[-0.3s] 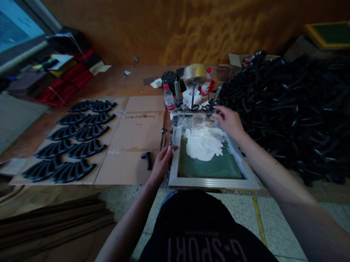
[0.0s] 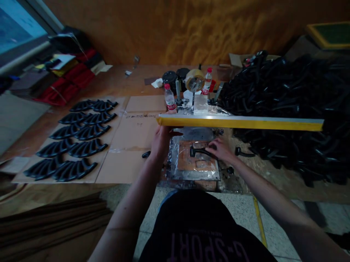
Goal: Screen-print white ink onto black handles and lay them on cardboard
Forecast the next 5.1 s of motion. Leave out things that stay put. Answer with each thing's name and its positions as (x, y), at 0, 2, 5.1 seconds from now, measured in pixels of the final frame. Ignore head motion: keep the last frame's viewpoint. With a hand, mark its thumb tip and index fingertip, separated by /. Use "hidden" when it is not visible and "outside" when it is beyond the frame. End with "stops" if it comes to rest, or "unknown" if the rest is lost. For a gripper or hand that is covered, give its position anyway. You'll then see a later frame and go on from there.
aluminium screen-printing frame: (221, 121) (203, 151) (212, 149)
small ink-covered squeegee: (201, 105) (194, 137) (199, 119)
black plastic handle: (200, 151) (145, 159) (145, 159)
left hand: (164, 117)/(173, 116) (180, 158)/(178, 151) (171, 143)/(178, 141)
right hand: (209, 147)/(212, 145) (199, 143)/(198, 142) unknown

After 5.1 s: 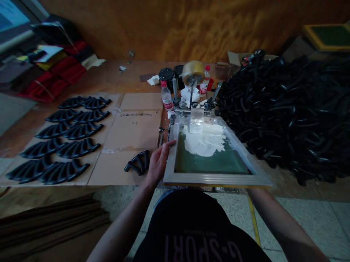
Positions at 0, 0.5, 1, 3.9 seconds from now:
aluminium screen-printing frame: (209, 149) (200, 152) stops
small ink-covered squeegee: (197, 120) (190, 136) (193, 152) (189, 138)
left hand: (167, 145)/(174, 142) (176, 159)/(174, 151) stops

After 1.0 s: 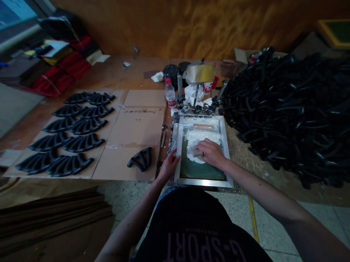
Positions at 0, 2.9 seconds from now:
small ink-covered squeegee: (197, 151) (193, 137)
right hand: (203, 156)/(198, 155) (199, 143)/(198, 141)

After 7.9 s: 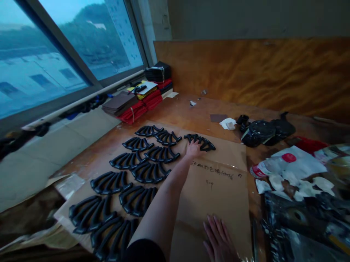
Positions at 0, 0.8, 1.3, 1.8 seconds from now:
black plastic handle: (210, 146) (202, 139) stops
black plastic handle: (205, 143) (196, 138) stops
black plastic handle: (200, 140) (191, 137) stops
black plastic handle: (195, 138) (186, 137) stops
black plastic handle: (189, 138) (182, 137) stops
left hand: (205, 152)/(202, 146) (207, 179)/(203, 168) outside/(236, 250) unknown
right hand: (208, 241)/(204, 224) (208, 248)/(206, 228) outside unknown

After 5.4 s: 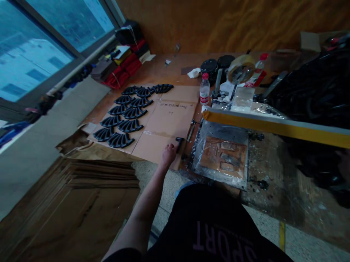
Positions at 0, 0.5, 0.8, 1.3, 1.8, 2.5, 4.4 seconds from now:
aluminium screen-printing frame: (265, 121) (277, 123) (262, 140) (230, 153) (231, 153) (268, 139) (237, 153)
small ink-covered squeegee: (242, 99) (242, 99) (242, 99) (236, 132) (231, 154) (239, 121) (239, 121)
black plastic handle: hidden (228, 152) hidden hidden hidden (176, 146) (176, 146)
left hand: (178, 146)/(175, 148) (198, 116)/(205, 117) (203, 122)/(214, 124) (206, 155)/(204, 145) (206, 155)/(204, 146) (203, 115)/(214, 117) (206, 146)/(208, 143)

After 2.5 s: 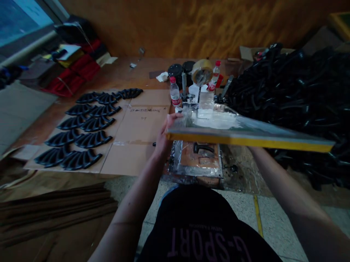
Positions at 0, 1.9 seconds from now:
aluminium screen-printing frame: (230, 130) (211, 147)
left hand: (169, 116)/(181, 117) (180, 146)/(182, 143)

